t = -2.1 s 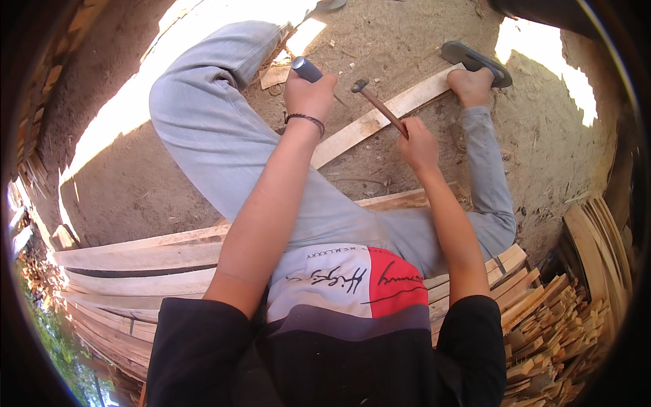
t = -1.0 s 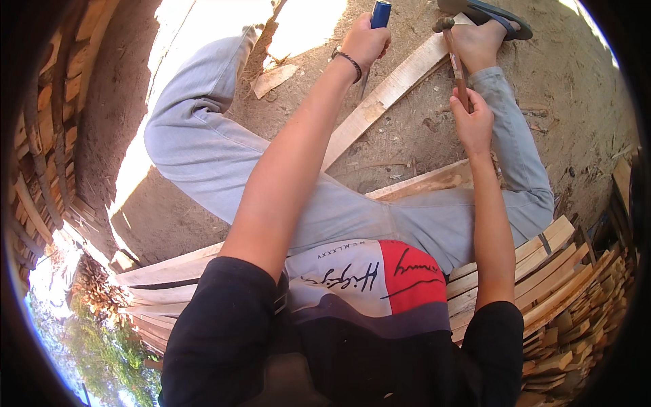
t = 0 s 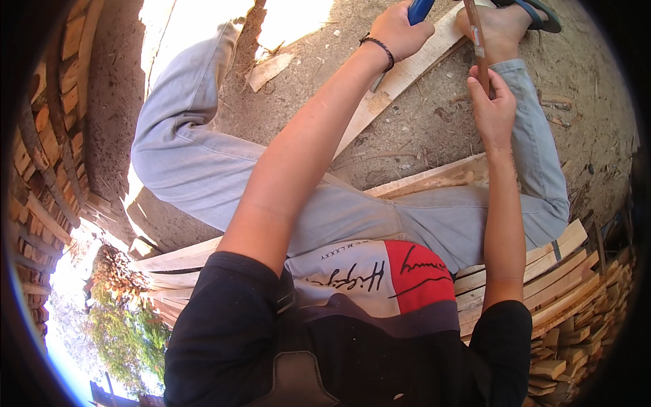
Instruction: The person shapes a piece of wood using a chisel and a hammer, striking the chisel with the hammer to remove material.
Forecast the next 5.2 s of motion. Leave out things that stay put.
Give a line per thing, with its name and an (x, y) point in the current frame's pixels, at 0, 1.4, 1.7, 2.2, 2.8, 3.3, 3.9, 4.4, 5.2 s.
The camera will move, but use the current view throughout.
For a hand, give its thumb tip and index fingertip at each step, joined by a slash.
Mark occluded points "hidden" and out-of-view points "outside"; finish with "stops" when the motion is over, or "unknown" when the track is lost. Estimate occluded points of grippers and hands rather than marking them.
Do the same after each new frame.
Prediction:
blue-handled chisel: (401, 40) (412, 50) (412, 53) (414, 49) (413, 48) (407, 46) stops
wooden-handled hammer: (478, 43) (527, 69) (518, 68) (516, 65) (519, 62) (529, 43) (527, 42) (517, 39) (515, 37)
left hand: (424, 25)/(412, 23) (442, 45)/(436, 34) (440, 44)/(438, 30) (442, 43)/(438, 26) (440, 42)/(439, 34) (434, 37)/(431, 34) (433, 35)/(432, 30) (428, 33)/(427, 30) (428, 36)/(426, 40)
right hand: (470, 77)/(473, 69) (529, 82)/(522, 51) (522, 71)/(512, 41) (517, 60)/(510, 33) (519, 52)/(509, 25) (520, 39)/(499, 17) (517, 37)/(495, 17) (509, 35)/(492, 20) (502, 31)/(487, 21)

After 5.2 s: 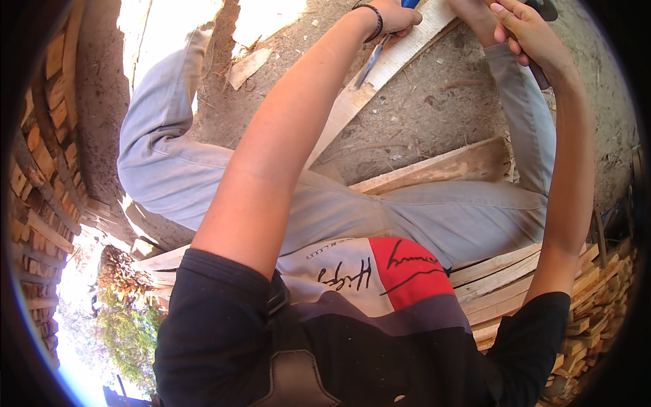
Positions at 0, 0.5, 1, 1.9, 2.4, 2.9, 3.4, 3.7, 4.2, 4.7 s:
blue-handled chisel: (389, 34) (388, 35) (387, 35) (379, 37) (283, 38) (352, 24) (370, 17) (370, 21) (374, 22) (379, 21)
wooden-handled hammer: (511, 20) (507, 28) (512, 24) (502, 35) (499, 60) (497, 98) (512, 72) (510, 62) (529, 32) (506, 11)
left hand: (415, 20)/(413, 24) (414, 21)/(411, 27) (414, 21)/(411, 27) (402, 16)/(398, 25) (280, 9)/(280, 14) (377, 7)/(364, 10) outside/(385, 7) outside/(386, 8) outside outside
right hand: (496, 14)/(479, 3) (499, 9)/outside (499, 9)/outside (498, 16)/outside (503, 54)/(493, 21) (498, 124)/(503, 80) (512, 93)/(513, 58) (511, 82)/(510, 49) (512, 14)/outside outside

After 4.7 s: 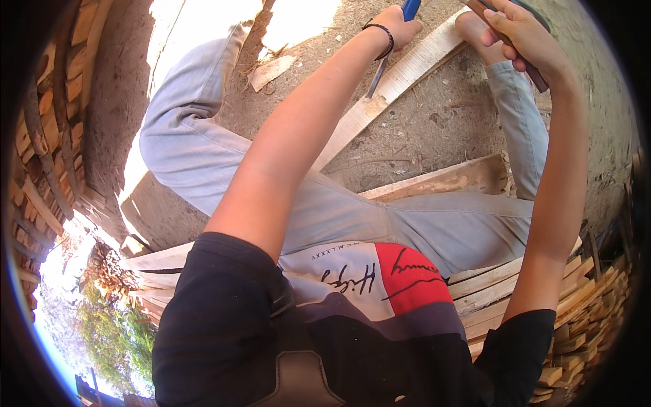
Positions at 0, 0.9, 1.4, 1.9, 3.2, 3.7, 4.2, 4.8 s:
blue-handled chisel: (394, 43) (392, 45) (391, 44) (390, 45) (374, 49) (325, 107) (341, 99) (344, 93)
wooden-handled hammer: (503, 34) (504, 11) (509, 12) (517, 12) (490, 27) (480, 121) (498, 128) (489, 126)
left hand: (416, 23)/(403, 23) (417, 26)/(408, 35) (414, 24)/(404, 34) (411, 27)/(404, 37) (389, 24)/(382, 37) (339, 103)/(333, 90) (352, 102)/(352, 90) (356, 94)/(355, 83)
right hand: (490, 15)/outside outside outside outside (470, 6)/outside (485, 147)/(486, 107) (498, 156)/(503, 113) (490, 158)/(493, 114)

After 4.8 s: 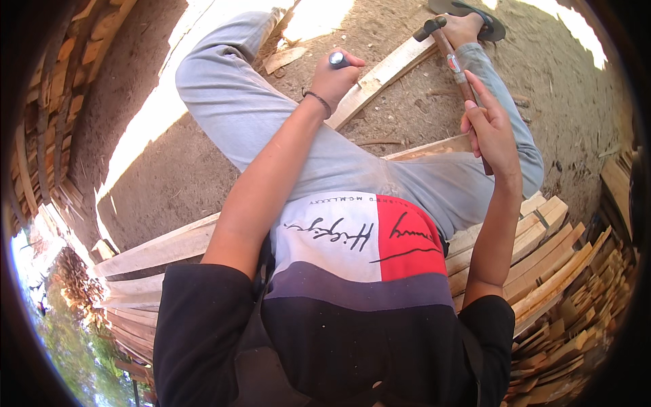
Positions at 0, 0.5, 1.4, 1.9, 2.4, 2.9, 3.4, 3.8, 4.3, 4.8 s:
blue-handled chisel: (346, 71) (350, 69) (355, 69) (357, 69) (345, 68) (263, 21) (255, 30) (283, 29) (305, 46) outside
wooden-handled hammer: (463, 81) (459, 75) (396, 79) (391, 79) (448, 73) (417, 92) (417, 92) (417, 92) (417, 92) (435, 93)
long pale wooden plank: (372, 81) (372, 81) (372, 81) (372, 81) (372, 81) (372, 81) (376, 81) (390, 67) stops
left hand: (356, 73)/(356, 63) (359, 73)/(361, 63) (366, 73)/(370, 67) (370, 73)/(371, 69) (355, 70)/(353, 60) (270, 26)/(267, 16) (263, 36)/(255, 27) (293, 30)/(285, 22) (319, 16)/(310, 34) outside
right hand: (468, 102)/(464, 74) (464, 92)/(461, 64) (423, 118)/(403, 78) (425, 117)/(403, 78) (455, 110)/(450, 76) (397, 93)/(400, 90) (362, 95)/(370, 94) (421, 99)/(420, 95) (401, 92)/(401, 87) (427, 91)/(429, 88)

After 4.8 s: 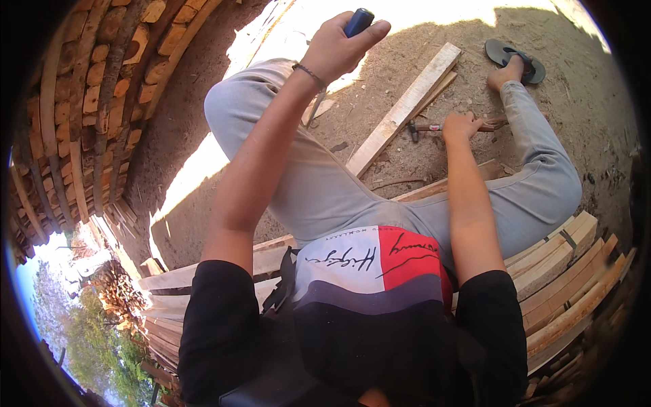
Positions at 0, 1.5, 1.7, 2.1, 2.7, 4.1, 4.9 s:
blue-handled chisel: (336, 61) (362, 53) (366, 60) (387, 67) (370, 47) (401, 88) (395, 100)
wooden-handled hammer: (452, 128) (478, 110) (477, 120) (483, 104) (481, 49) (453, 121) (457, 132)
left hand: (387, 38)/(366, 42) (393, 32)/(379, 33) (400, 42)/(381, 44) (417, 40)/(397, 31) (413, 18)/(399, 23) (427, 73)/(416, 72) (423, 81)/(412, 90)
right hand: (450, 126)/(452, 124) (431, 94)/(459, 85) (471, 111)/(487, 109) (478, 98)/(478, 104) (482, 53)/(485, 59) (453, 131)/(456, 118) (459, 143)/(460, 128)

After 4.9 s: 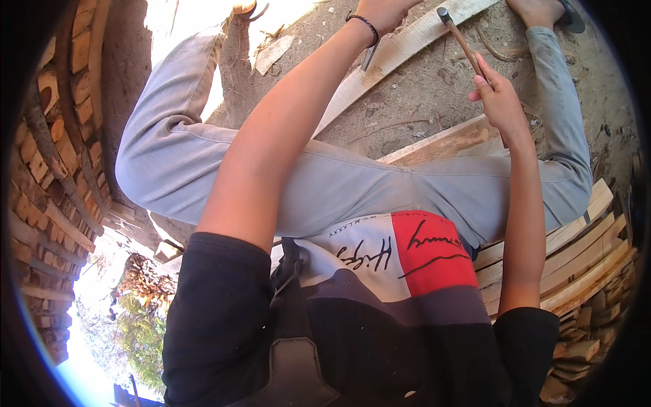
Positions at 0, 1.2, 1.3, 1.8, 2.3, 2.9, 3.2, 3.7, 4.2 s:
blue-handled chisel: (382, 18) (390, 17) (390, 18) (411, 22) (412, 22) (412, 25) (413, 24) (407, 29) (405, 28)
wooden-handled hammer: (475, 64) (472, 62) (472, 60) (536, 43) (517, 40) (514, 46) (516, 38) (511, 42) (518, 35)
left hand: outside/(406, 4) outside/(412, 7) outside/(413, 8) (445, 15)/(435, 10) (445, 16)/(436, 11) (445, 18)/(434, 13) stops
right hand: (476, 77)/(475, 55) (473, 75)/(472, 50) (475, 72)/(474, 51) (538, 43)/(522, 28) (525, 44)/(514, 29) (517, 45)/(509, 30) (518, 34)/(511, 22) (511, 37)/(502, 27) (520, 28)/(512, 16)

